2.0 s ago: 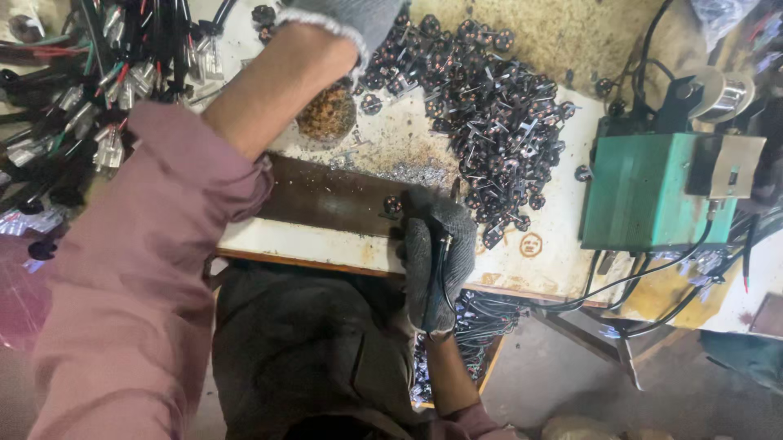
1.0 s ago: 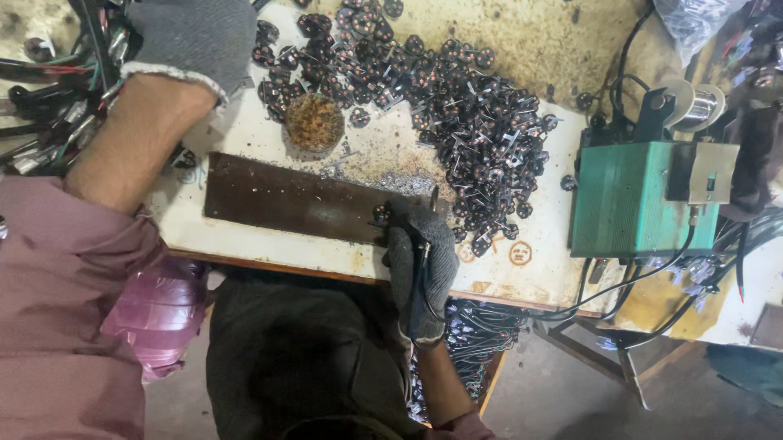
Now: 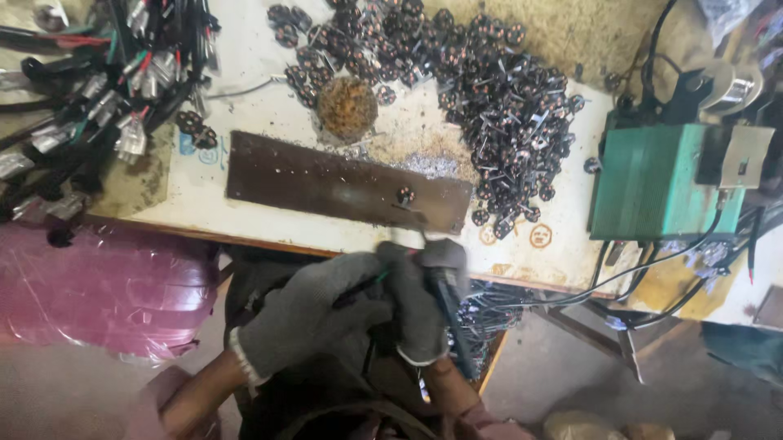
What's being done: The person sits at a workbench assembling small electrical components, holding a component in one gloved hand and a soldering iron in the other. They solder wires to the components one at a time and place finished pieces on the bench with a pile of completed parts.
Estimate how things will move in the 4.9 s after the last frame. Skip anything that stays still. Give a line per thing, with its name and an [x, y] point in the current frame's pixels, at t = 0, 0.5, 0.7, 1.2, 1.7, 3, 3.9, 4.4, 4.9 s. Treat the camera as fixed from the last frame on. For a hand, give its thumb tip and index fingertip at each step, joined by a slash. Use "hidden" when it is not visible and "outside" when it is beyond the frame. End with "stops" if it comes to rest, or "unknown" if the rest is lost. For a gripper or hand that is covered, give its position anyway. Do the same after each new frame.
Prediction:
soldering iron with blue handle: [440, 288] [431, 277] [437, 279] [434, 280] [425, 288] [428, 252] [437, 292] [428, 285] [429, 286]
black cable with red and green wires: [367, 284] [376, 257] [368, 261] [373, 263] [369, 267] [316, 145] [377, 216] [382, 215] hidden
small black round switch plate: [405, 196] [405, 196] [405, 196] [405, 196] [405, 196] [403, 198] [385, 210] stops
left hand: [380, 291]/[377, 266] [357, 276]/[357, 263] [350, 272]/[350, 255] [348, 274]/[349, 264] [353, 279]/[351, 271] [326, 139]/[315, 141] [371, 223]/[363, 221] [377, 224]/[369, 220] [380, 225]/[375, 220]
right hand: [415, 247]/[418, 249] [383, 269]/[389, 252] [377, 268]/[390, 255] [383, 277]/[417, 249] [372, 294]/[413, 251] [415, 218]/[427, 193] [414, 273]/[418, 256] [403, 274]/[409, 253] [408, 265]/[415, 249]

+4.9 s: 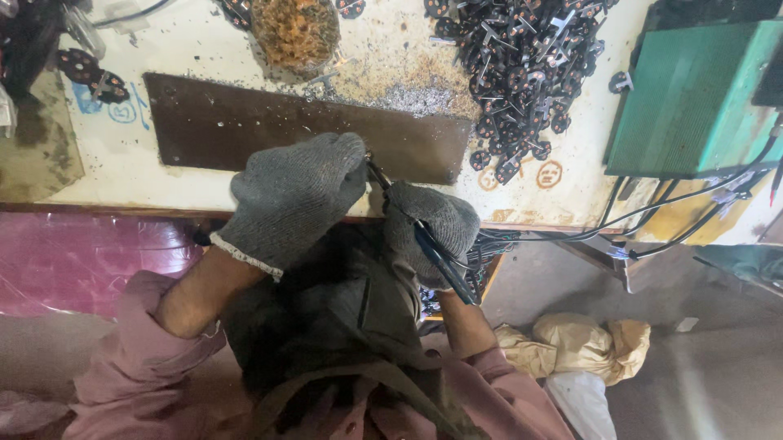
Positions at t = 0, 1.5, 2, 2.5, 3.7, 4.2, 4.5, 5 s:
soldering iron with blue handle: [422, 232] [500, 262] [413, 230] [382, 227] [426, 239] [429, 225] [454, 206] [412, 220]
black cable with red and green wires: hidden [341, 175] [338, 180] [325, 177] [353, 196] [356, 191] [252, 60] [319, 179]
small black round switch plate: [367, 159] [344, 170] [352, 163] [350, 155] [355, 188] [355, 173] [344, 167] [322, 156]
left hand: [360, 173]/[353, 167] [340, 184]/[331, 186] [350, 177]/[337, 176] [345, 170]/[331, 165] [336, 221]/[340, 214] [351, 213]/[353, 209] [248, 69]/[242, 69] [322, 209]/[321, 201]
right hand: [398, 210]/[405, 192] [445, 227]/[453, 207] [392, 217]/[395, 199] [358, 216]/[371, 197] [390, 211]/[392, 195] [370, 207]/[374, 204] [403, 171]/[406, 159] [370, 190]/[389, 174]

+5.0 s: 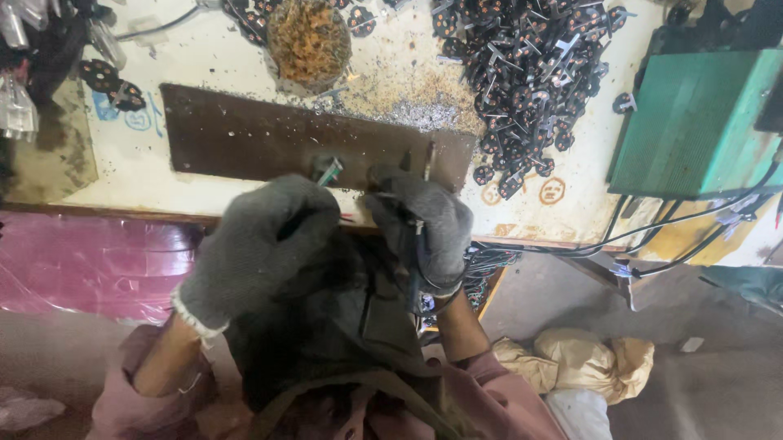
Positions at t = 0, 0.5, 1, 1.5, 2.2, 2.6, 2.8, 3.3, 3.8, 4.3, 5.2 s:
soldering iron with blue handle: [415, 232] [414, 228] [416, 221] [417, 222] [413, 262] stops
black cable with red and green wires: [325, 189] [357, 187] [366, 193] [368, 190] [371, 185] stops
small black round switch plate: [329, 167] [358, 176] hidden hidden [373, 179] stops
left hand: [327, 219]/[326, 211] [347, 186]/[344, 179] [351, 190]/[342, 189] [355, 184]/[347, 187] [367, 197]/[360, 186] [362, 185]/[354, 189] [366, 186]/[355, 189] [368, 192]/[358, 191] [363, 197]/[358, 190] [368, 198]/[356, 188] [364, 187]/[357, 183]
right hand: [375, 201]/[394, 186] [401, 190]/[395, 174] [383, 198]/[390, 167] [377, 205]/[391, 171] [391, 245]/[397, 233] [399, 230]/[404, 224] [401, 238]/[401, 225] [392, 243]/[392, 231] [390, 235]/[395, 227] [394, 232]/[399, 225] [396, 238]/[396, 227]

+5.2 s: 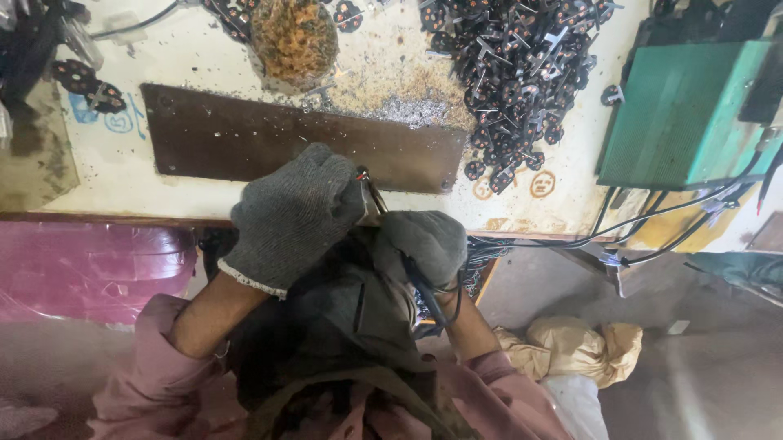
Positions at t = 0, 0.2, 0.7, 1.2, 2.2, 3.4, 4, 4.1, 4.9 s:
soldering iron with blue handle: [405, 257] [455, 237] [493, 232] [423, 216] [401, 202] [445, 181] [440, 185] [441, 193] [445, 231]
black cable with red and green wires: [360, 178] [355, 179] [302, 179] [306, 178] [354, 176] hidden hidden hidden hidden
small black round switch plate: [362, 172] [360, 174] [322, 169] [323, 168] hidden hidden hidden hidden hidden
small black round switch plate: [475, 170] [475, 170] [478, 173] [381, 143] stops
left hand: [355, 184]/[348, 181] [348, 183]/[346, 178] [312, 174]/[314, 172] [316, 173]/[314, 174] [348, 186]/[338, 187] outside outside outside [386, 232]/[388, 210]
right hand: [388, 234]/[388, 223] [434, 226]/[437, 207] [462, 197]/[476, 187] [371, 192]/[415, 161] [385, 186]/[396, 162] [409, 147]/[414, 153] [406, 157]/[402, 148] [414, 168]/[437, 133] [411, 204]/[403, 178]

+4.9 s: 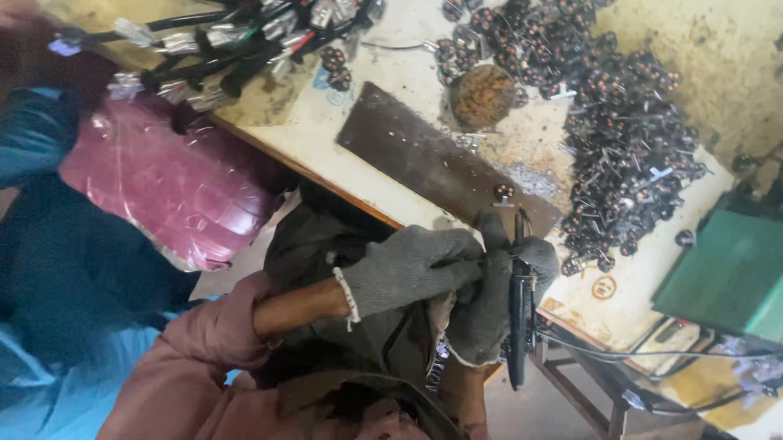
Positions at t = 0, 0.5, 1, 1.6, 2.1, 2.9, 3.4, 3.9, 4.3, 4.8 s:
soldering iron with blue handle: [520, 293] [501, 287] [488, 288] [490, 296] [496, 298] [495, 305] [478, 309] [509, 300] [504, 267] [485, 268]
black cable with red and green wires: hidden [440, 237] [435, 253] [429, 271] [431, 271] [436, 276] [438, 243] [440, 205] [422, 140] [432, 211]
small black round switch plate: [503, 193] [503, 193] [503, 193] [503, 193] [503, 193] [503, 193] [503, 193] [503, 193] [493, 213] [462, 208]
left hand: [475, 271]/[477, 257] [420, 249]/[421, 238] [423, 260]/[423, 245] [412, 269]/[410, 267] [420, 271]/[416, 266] [429, 272]/[430, 274] [432, 281]/[435, 274] [429, 216]/[427, 218] [455, 131]/[444, 129] [445, 217]/[441, 206]
right hand: [500, 259]/[500, 237] [477, 266]/[493, 252] [448, 262]/[448, 245] [439, 275]/[484, 251] [441, 277]/[463, 257] [448, 272]/[460, 260] [454, 290]/[460, 277] [480, 263]/[496, 253] [474, 230]/[509, 214] [455, 234]/[479, 223]

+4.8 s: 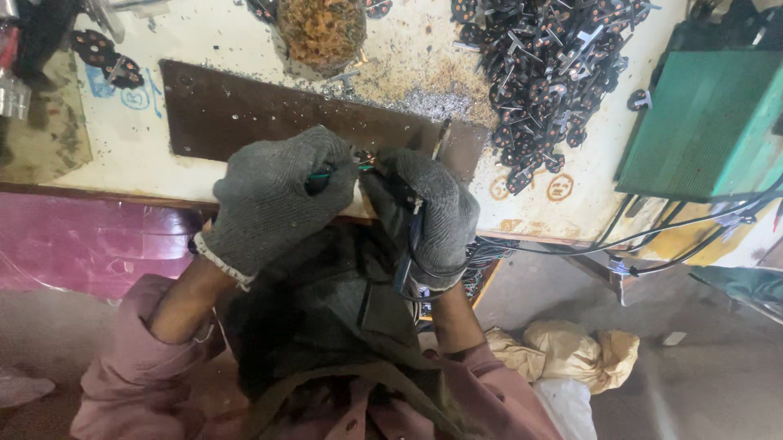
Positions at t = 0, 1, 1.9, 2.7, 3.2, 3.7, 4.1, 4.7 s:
soldering iron with blue handle: [418, 210] [419, 238] [420, 233] [422, 232] [500, 235] [395, 234] [444, 228] [435, 227]
black cable with red and green wires: [330, 175] [335, 172] hidden hidden hidden [339, 177] [366, 205] [369, 194]
small black round switch plate: [363, 158] [363, 159] [363, 159] [363, 159] [358, 161] [361, 156] [368, 159] [367, 177]
left hand: [349, 175]/[339, 164] [349, 174]/[334, 173] [355, 180]/[349, 166] [357, 178]/[350, 161] [348, 184]/[351, 171] [360, 167]/[345, 169] [367, 173]/[350, 170] [353, 211]/[352, 198]
right hand: [376, 183]/[394, 164] [387, 212]/[390, 202] [387, 212]/[395, 194] [390, 205]/[393, 181] [445, 215]/[468, 184] [380, 215]/[380, 192] [379, 221]/[380, 209] [399, 218]/[391, 189]

